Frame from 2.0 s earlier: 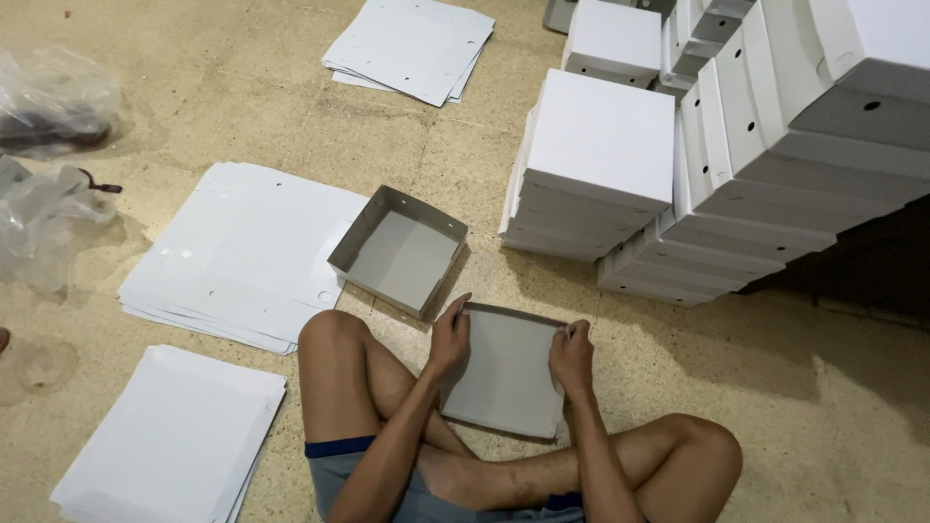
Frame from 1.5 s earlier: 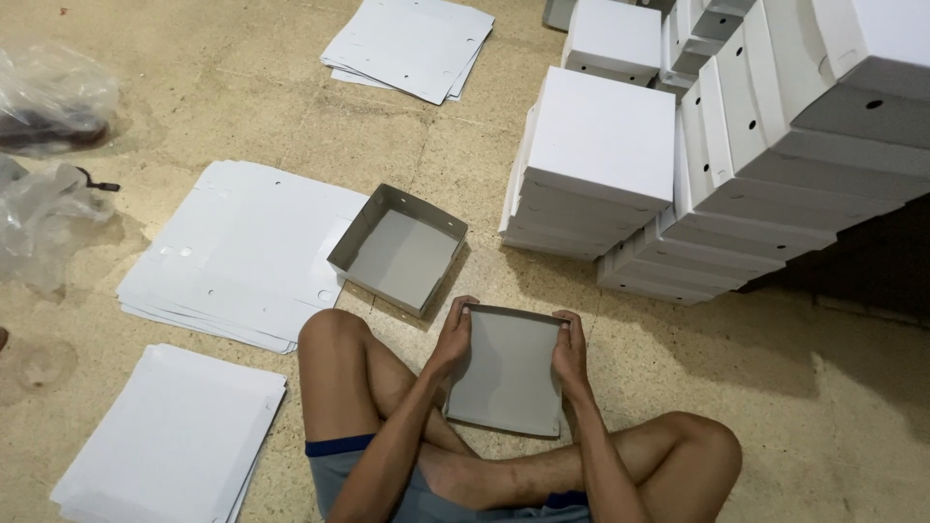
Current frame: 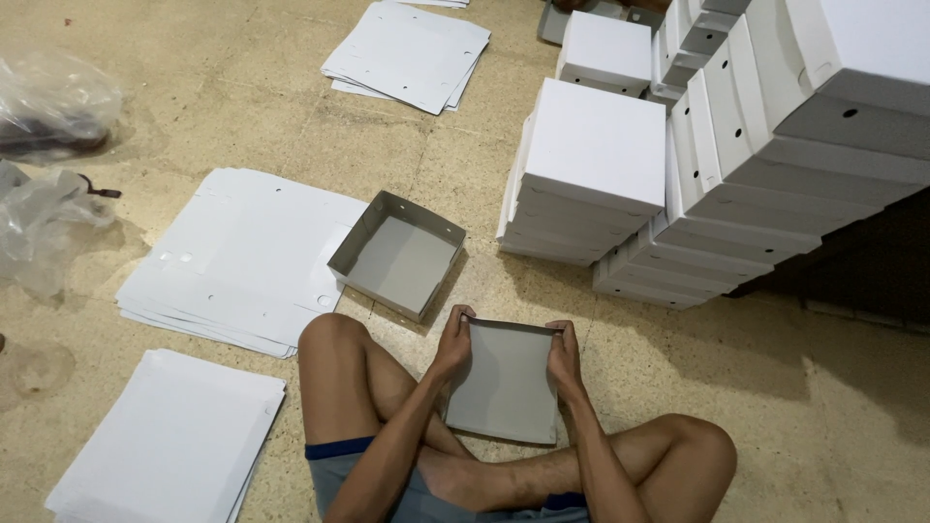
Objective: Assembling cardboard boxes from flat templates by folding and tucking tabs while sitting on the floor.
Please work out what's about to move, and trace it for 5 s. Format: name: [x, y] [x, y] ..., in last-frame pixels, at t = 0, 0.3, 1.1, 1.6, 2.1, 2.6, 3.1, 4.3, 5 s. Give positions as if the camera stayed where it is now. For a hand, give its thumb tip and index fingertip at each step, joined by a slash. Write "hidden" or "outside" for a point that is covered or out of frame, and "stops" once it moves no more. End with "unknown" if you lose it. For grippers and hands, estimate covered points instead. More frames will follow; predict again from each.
shallow grey cardboard box lid: [504, 381] [504, 382] [503, 383] [503, 383] [503, 384] [504, 384] [504, 384] [520, 329] [518, 332]
left hand: [460, 316]/[476, 317] [462, 317]/[476, 318] [462, 318]/[476, 318] [462, 318]/[476, 318] [460, 319]/[476, 318] [459, 318]/[476, 319] [461, 319]/[478, 318] [474, 357]/[463, 321] [463, 359]/[461, 319]
right hand: [558, 338]/[545, 329] [559, 337]/[548, 327] [558, 338]/[547, 328] [557, 339]/[546, 328] [558, 339]/[546, 329] [558, 339]/[547, 329] [558, 340]/[547, 331] [546, 376]/[560, 366] [559, 380]/[569, 365]

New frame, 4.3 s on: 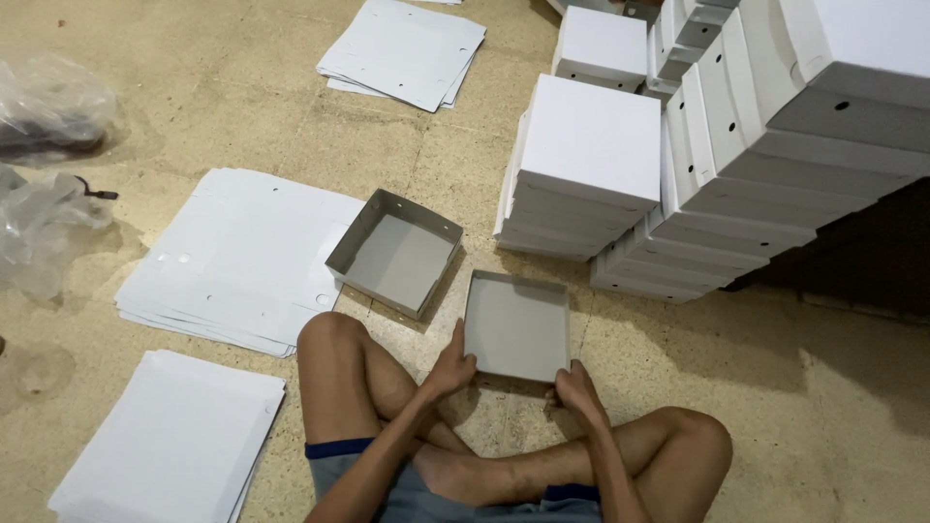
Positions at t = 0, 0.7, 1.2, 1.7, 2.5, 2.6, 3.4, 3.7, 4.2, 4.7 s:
shallow grey cardboard box lid: [517, 328] [516, 331] [518, 308] [515, 305] [521, 303] [521, 303] [517, 303] [516, 305] [508, 333] [502, 347]
left hand: [472, 357]/[460, 320] [461, 358]/[459, 318] [472, 336]/[474, 332] [464, 329]/[469, 335] [474, 338]/[475, 343] [473, 339]/[474, 344] [466, 343]/[468, 324] [470, 338]/[474, 332] [457, 334]/[441, 313] [459, 340]/[443, 315]
right hand: [544, 375]/[558, 365] [557, 378]/[567, 363] [563, 351]/[564, 349] [556, 358]/[556, 359] [565, 353]/[560, 352] [565, 353]/[562, 351] [558, 354]/[554, 357] [554, 361]/[551, 362] [502, 417]/[495, 409] [561, 354]/[568, 344]

